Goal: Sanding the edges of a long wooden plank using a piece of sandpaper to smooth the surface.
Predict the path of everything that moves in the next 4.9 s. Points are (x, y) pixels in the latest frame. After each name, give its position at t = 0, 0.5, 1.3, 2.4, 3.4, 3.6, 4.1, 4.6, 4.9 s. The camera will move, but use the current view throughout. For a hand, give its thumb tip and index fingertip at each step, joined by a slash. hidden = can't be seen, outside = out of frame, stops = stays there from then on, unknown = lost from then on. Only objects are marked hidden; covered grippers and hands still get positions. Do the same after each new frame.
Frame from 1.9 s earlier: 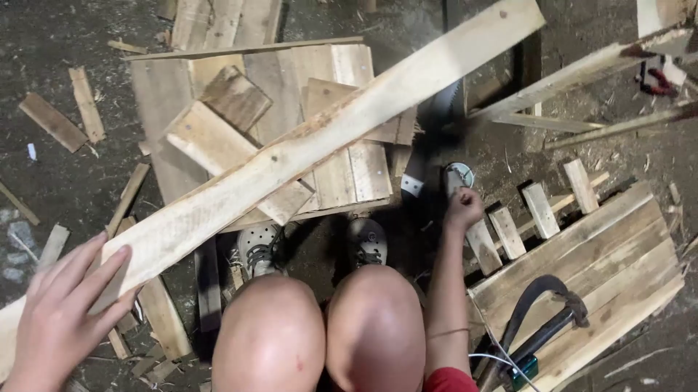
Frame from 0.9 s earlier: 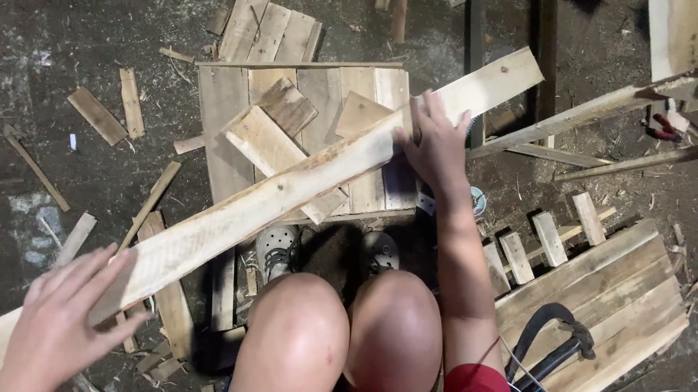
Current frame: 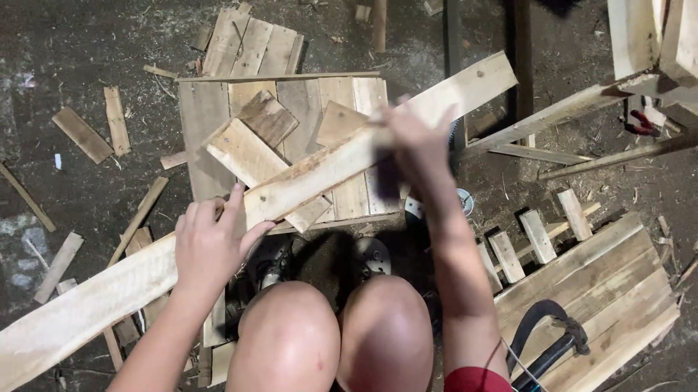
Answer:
long pale wooden plank: (221, 224) (200, 229) (200, 225) (224, 223) (229, 226) (228, 227) (222, 221) (211, 213) (211, 211)
folded piece of sandpaper: (384, 118) (440, 112) (384, 169) (379, 146) (377, 151) (377, 151) (509, 110) (422, 153) (473, 154)
short wide tan board: (354, 128) (354, 128) (354, 128) (350, 112) (334, 126) (352, 124) stops
left hand: (271, 221)/(242, 187) (235, 236)/(202, 201) (232, 235)/(198, 192) (325, 121)/(325, 98) (300, 114)/(296, 106) (347, 154)/(337, 111) (333, 209)/(343, 178) (334, 212)/(342, 190) (331, 211)/(342, 188)
right hand: (391, 117)/(373, 113) (435, 118)/(431, 110) (393, 190)/(388, 175) (386, 162)/(380, 146) (387, 165)/(379, 152) (387, 167)/(379, 153) (503, 130)/(500, 111) (426, 172)/(419, 146) (478, 147)/(536, 180)

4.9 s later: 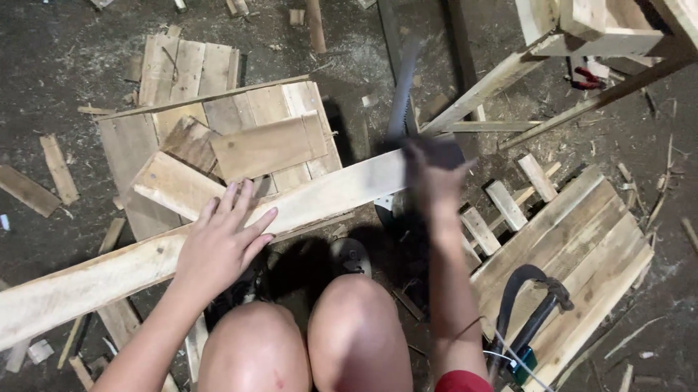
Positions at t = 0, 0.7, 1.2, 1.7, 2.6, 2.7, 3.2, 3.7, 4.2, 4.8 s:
long pale wooden plank: (131, 268) (129, 272) (127, 272) (127, 268) (123, 274) (125, 272) (124, 274) (127, 267) (135, 274) (169, 257)
folded piece of sandpaper: (412, 148) (451, 139) (401, 172) (359, 191) (391, 169) (444, 149) (441, 148) (442, 146) (435, 141) (282, 197)
left hand: (269, 238)/(277, 212) (265, 241)/(273, 212) (264, 241)/(272, 212) (264, 237)/(270, 209) (273, 239)/(277, 213) (273, 239)/(277, 212) (275, 238)/(280, 210) (262, 243)/(263, 204) (99, 312)/(57, 281) (178, 293)/(118, 248)
right hand: (412, 142)/(479, 162) (440, 144)/(438, 156) (418, 193)/(409, 169) (381, 209)/(367, 188) (409, 180)/(401, 158) (440, 178)/(447, 151) (427, 143)/(420, 138) (434, 160)/(432, 153) (424, 152)/(418, 140) (307, 222)/(283, 191)

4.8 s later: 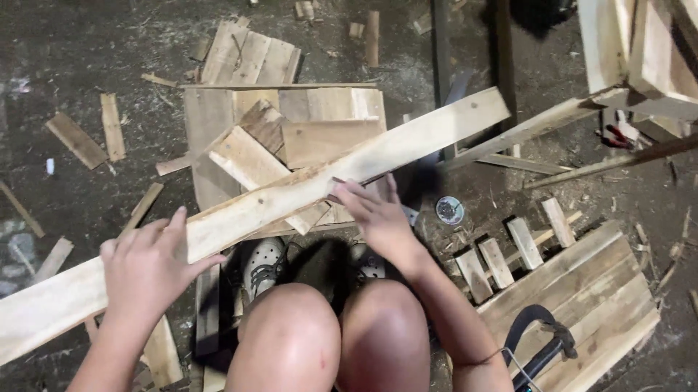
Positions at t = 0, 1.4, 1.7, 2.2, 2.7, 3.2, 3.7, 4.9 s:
long pale wooden plank: (220, 226) (251, 223) (245, 232) (235, 236) (238, 233) (227, 243) (229, 234) (226, 216)
folded piece of sandpaper: (337, 188) (385, 146) (353, 166) (359, 176) (316, 194) (312, 180) (338, 142) (286, 139)
left hand: (223, 262)/(178, 209) (242, 242)/(222, 218) (226, 236)/(228, 228) (215, 239)/(220, 231) (214, 242)/(220, 233) (215, 244)/(223, 242) (224, 235)/(228, 244) (228, 226)/(209, 225)
right hand: (355, 216)/(340, 183) (397, 155)/(390, 136) (364, 164)/(340, 154) (375, 190)/(354, 173) (335, 205)/(299, 192) (330, 189)/(300, 182) (360, 153)/(331, 146) (300, 154)/(287, 135)

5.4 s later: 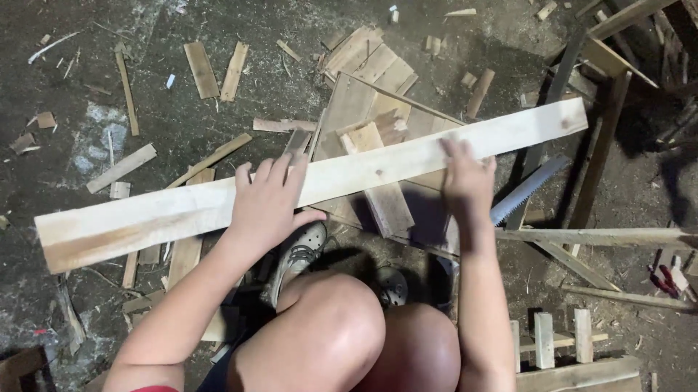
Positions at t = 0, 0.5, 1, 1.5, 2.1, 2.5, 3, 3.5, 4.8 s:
long pale wooden plank: (327, 179) (328, 179) (323, 175) (345, 170) (419, 180) (411, 168) stops
folded piece of sandpaper: (450, 144) (474, 148) (468, 156) (484, 158) (415, 170) (323, 172) (329, 184) (252, 177) (303, 157)
left hand: (324, 213)/(306, 155) (317, 203)/(318, 167) (312, 196)/(314, 161) (331, 198)/(328, 161) (416, 207)/(414, 153) (307, 183)/(314, 169) (317, 207)/(328, 179) (246, 211)/(240, 197) (308, 183)/(311, 151)
right hand: (441, 158)/(442, 140) (480, 171)/(468, 146) (478, 177)/(463, 152) (475, 169)/(480, 154) (429, 182)/(420, 172) (459, 156)/(461, 144) (465, 156)/(471, 145) (465, 159)/(471, 145) (458, 155)/(459, 144)

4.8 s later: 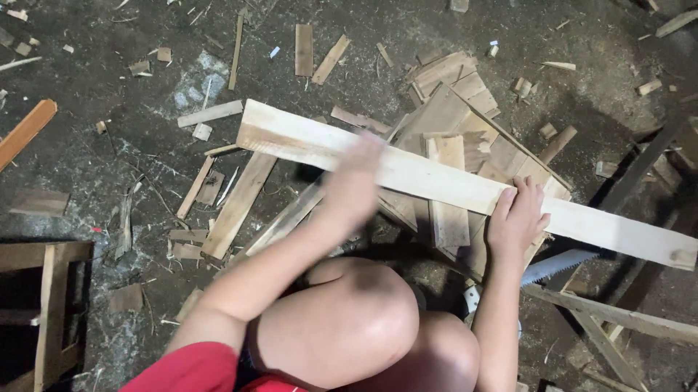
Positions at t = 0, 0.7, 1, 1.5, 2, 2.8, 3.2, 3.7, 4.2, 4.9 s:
folded piece of sandpaper: (371, 144) (374, 161) (406, 179) (345, 155) (253, 121) (323, 158) (246, 82) (244, 95) (289, 110) (305, 127)
left hand: (368, 169)/(380, 140) (370, 182)/(385, 156) (394, 196)/(414, 181) (339, 175)/(348, 149) (255, 149)/(258, 114) (318, 175)/(323, 153) (251, 89)/(248, 81) (251, 102)/(252, 94) (283, 125)/(291, 114) (310, 148)/(307, 126)
right hand: (512, 190)/(515, 180) (499, 192)/(514, 182) (500, 191)/(516, 182) (497, 191)/(516, 179) (502, 192)/(527, 180) stops

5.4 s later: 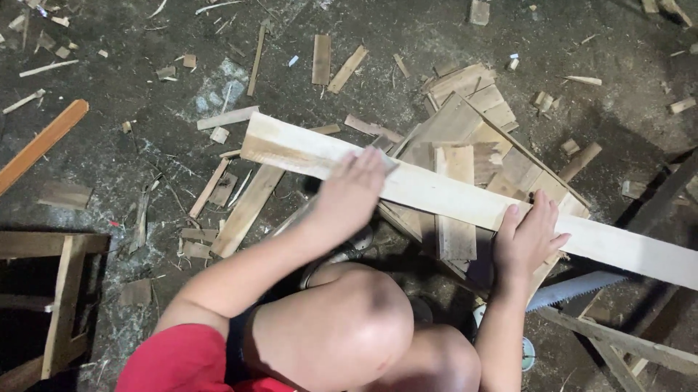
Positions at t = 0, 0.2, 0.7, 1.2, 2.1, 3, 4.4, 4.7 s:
folded piece of sandpaper: (380, 163) (286, 113) (321, 126) (353, 139) (349, 132) (405, 172) (324, 150) (389, 169)
left hand: (368, 174)/(378, 158) (294, 136)/(293, 110) (318, 160)/(332, 130) (346, 165)/(361, 147) (351, 160)/(361, 135) (397, 196)/(407, 170) (329, 172)/(333, 144) (375, 187)/(384, 166)

